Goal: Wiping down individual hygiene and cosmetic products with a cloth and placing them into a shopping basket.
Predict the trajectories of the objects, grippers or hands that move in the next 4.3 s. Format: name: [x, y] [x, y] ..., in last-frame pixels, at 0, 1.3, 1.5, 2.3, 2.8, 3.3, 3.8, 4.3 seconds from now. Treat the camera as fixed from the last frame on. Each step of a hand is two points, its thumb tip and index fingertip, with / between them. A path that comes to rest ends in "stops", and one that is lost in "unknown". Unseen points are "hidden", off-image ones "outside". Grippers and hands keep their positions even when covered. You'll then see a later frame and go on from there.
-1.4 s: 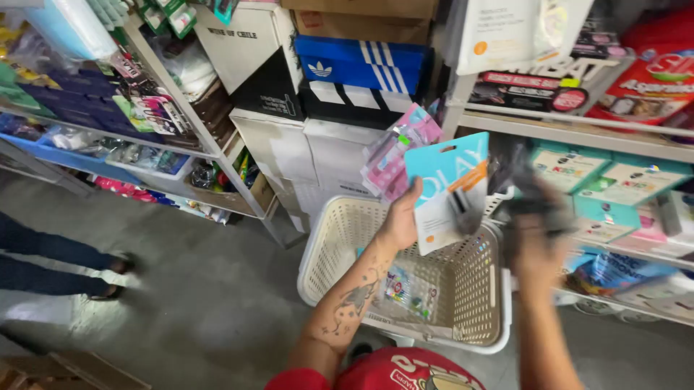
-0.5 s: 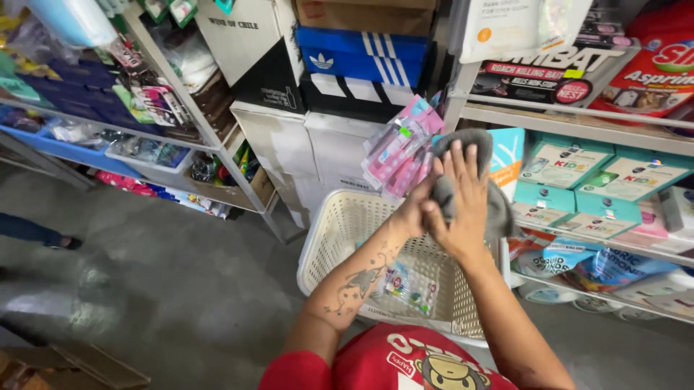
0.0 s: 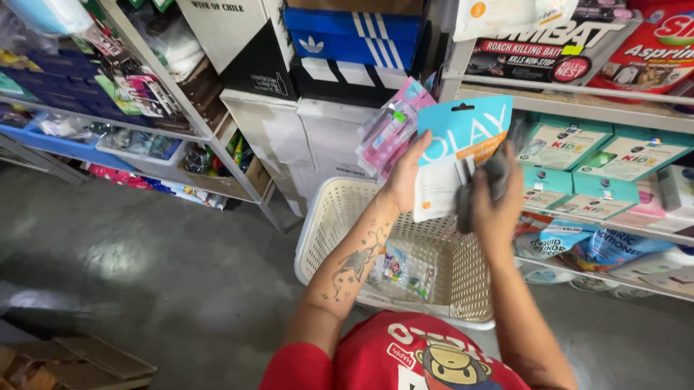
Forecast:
dark gray cloth: [488, 182] [468, 176] [452, 206] [528, 147] [486, 134] [486, 157] [456, 184] [491, 174]
teal and white Olay sachet: [460, 157] [456, 175] [458, 144] [472, 157] [452, 176] [459, 149] [474, 159] [470, 176]
left hand: [428, 135]/[437, 134] [433, 175]/[450, 164] [431, 161]/[452, 167] [427, 158]/[460, 157] [408, 160]/[459, 166] [391, 127]/[454, 135] [424, 146]/[458, 139] [426, 165]/[458, 160]
right hand: [476, 174]/[506, 143] [445, 173]/[467, 129] [425, 216]/[455, 171] [543, 149]/[538, 141] [453, 151]/[500, 109] [428, 189]/[475, 146] [406, 211]/[430, 166] [429, 188]/[456, 144]

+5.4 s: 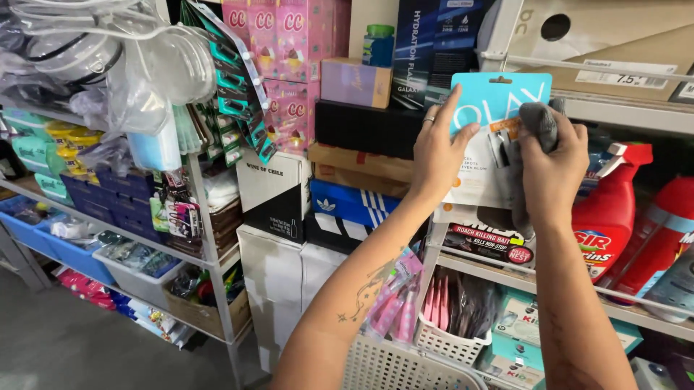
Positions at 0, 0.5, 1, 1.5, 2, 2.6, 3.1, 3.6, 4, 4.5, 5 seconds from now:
dark gray cloth: [535, 141] [542, 170] [521, 223] outside outside outside [442, 338] [395, 345] [402, 346] [452, 335] [407, 343]
teal and white Olay sachet: [494, 139] [487, 159] [449, 219] stops
teal and white Olay sachet: outside outside outside outside outside outside [390, 329] [414, 330] [416, 334] [389, 328] [394, 309]
left hand: [477, 128]/[459, 87] [455, 149]/[428, 119] [445, 186]/[413, 153] outside outside outside [379, 327]/[396, 333] [396, 325]/[403, 322] [395, 306]/[413, 323] [375, 324]/[399, 328] [368, 299]/[408, 318]
right hand: [526, 137]/[536, 110] [526, 168]/[553, 150] [512, 214]/[531, 189] outside outside outside [446, 333]/[455, 319] [359, 383]/[378, 332] [371, 384]/[387, 335] [456, 330]/[468, 319] [373, 363]/[405, 329]

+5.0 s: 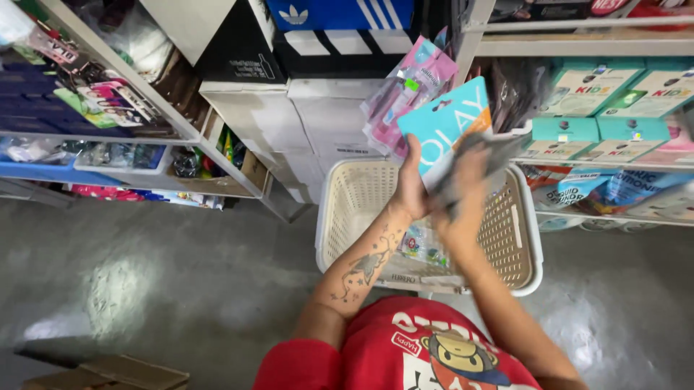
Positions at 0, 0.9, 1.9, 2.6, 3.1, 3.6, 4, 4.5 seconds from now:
dark gray cloth: [468, 168] [554, 167] [533, 108] [583, 130] [509, 126] [573, 136] outside outside
teal and white Olay sachet: [450, 135] [506, 125] [479, 150] [473, 125] [524, 115] [543, 105] outside outside
left hand: [403, 127]/[456, 135] [461, 108]/[459, 103] [466, 141]/[479, 135] [434, 133]/[454, 126] [453, 98]/[490, 124] [512, 114]/[498, 128] outside outside
right hand: [429, 198]/[463, 154] [535, 149]/[549, 135] [507, 124]/[543, 76] [561, 124]/[595, 108] [468, 168]/[486, 94] [547, 118]/[631, 68] outside outside

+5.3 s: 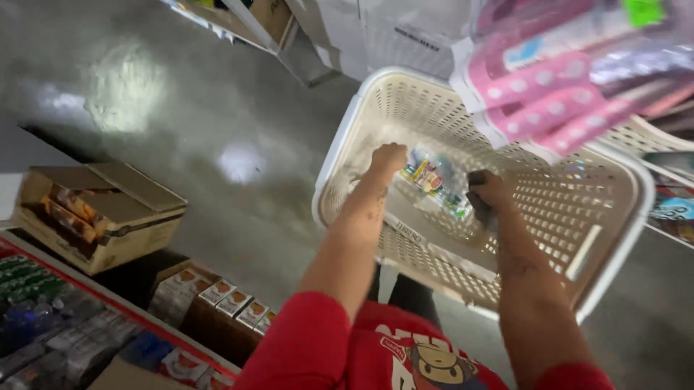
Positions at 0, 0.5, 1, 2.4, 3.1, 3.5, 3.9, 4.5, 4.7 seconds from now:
dark gray cloth: [480, 197] [470, 221] [509, 178] outside [566, 61] [497, 125] [581, 157] outside [667, 131]
white Clio toothbrush multipack: [434, 182] [440, 185] [452, 194] [611, 120] [573, 55] [524, 1] [545, 62] [630, 157] [619, 110]
left hand: [404, 158]/[401, 155] [421, 167]/[400, 162] [402, 188]/[381, 165] [501, 39]/[583, 58] outside/[554, 5] outside outside [561, 115]/[597, 111] [531, 80]/[564, 87]
right hand: [469, 186]/[473, 173] [475, 192]/[493, 198] [499, 179]/[504, 157] outside [556, 111]/[565, 38] [487, 161]/[479, 127] [550, 149]/[572, 125] [682, 171]/outside [556, 175]/[683, 94]

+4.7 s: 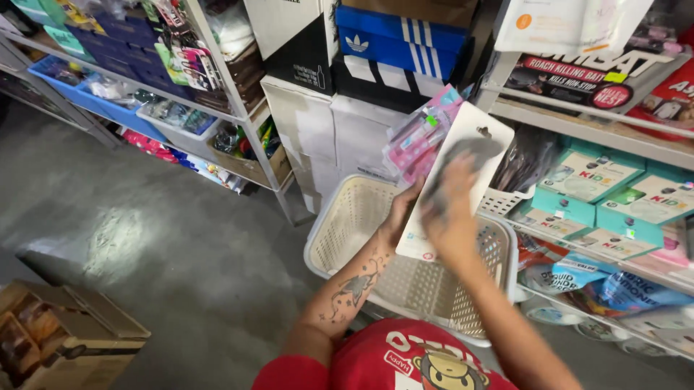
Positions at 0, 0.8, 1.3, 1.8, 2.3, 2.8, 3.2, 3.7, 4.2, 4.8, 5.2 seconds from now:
dark gray cloth: [455, 173] [562, 193] [491, 190] [469, 189] [482, 176] [528, 177] [518, 202] [488, 223] [599, 175] outside outside
white Clio toothbrush multipack: [453, 182] [488, 214] [472, 216] [472, 201] [472, 201] [467, 192] [470, 193] [478, 182] [637, 77] outside outside
left hand: [420, 180]/[439, 185] [472, 198]/[470, 186] [476, 218]/[483, 201] [465, 149]/[472, 155] [456, 159]/[465, 153] [441, 141]/[439, 142] [442, 145]/[454, 145] [447, 145]/[459, 146] [556, 145]/[512, 35] outside outside
right hand: [426, 202]/[452, 158] [537, 197]/[546, 186] [478, 190]/[490, 185] [462, 198]/[471, 161] [486, 189]/[496, 150] [516, 201]/[520, 188] [513, 203]/[524, 185] [458, 241]/[453, 210] [603, 139]/outside outside outside

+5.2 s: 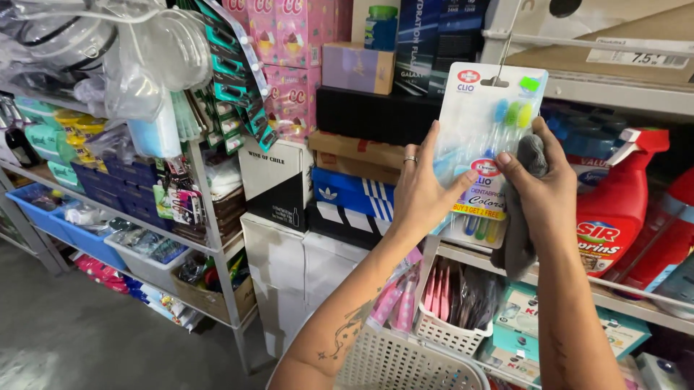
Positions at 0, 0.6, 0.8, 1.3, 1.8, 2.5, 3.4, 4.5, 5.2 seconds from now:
dark gray cloth: [523, 206] [521, 214] [508, 210] [518, 283] [409, 351] [406, 349] outside [401, 368] outside
white Clio toothbrush multipack: [487, 155] [480, 163] [474, 157] [471, 187] [471, 187] [471, 187] [471, 187] [471, 187] hidden
pink child's toothbrush pack: [395, 287] [395, 287] [395, 287] [395, 287] [393, 278] [397, 284] outside outside outside
pink child's toothbrush pack: hidden hidden hidden hidden hidden hidden [424, 306] [399, 298] outside
left hand: [474, 178]/[432, 127] [473, 184]/[430, 130] [470, 175]/[428, 124] [400, 218]/[389, 192] [392, 292]/[377, 278] [392, 298]/[385, 282] outside [383, 294]/[384, 290] outside
right hand: [502, 161]/[535, 126] [497, 171]/[540, 125] [470, 158]/[527, 114] [514, 257]/[556, 246] [398, 315]/[404, 308] [402, 307]/[407, 305] outside [394, 326]/[399, 322] outside

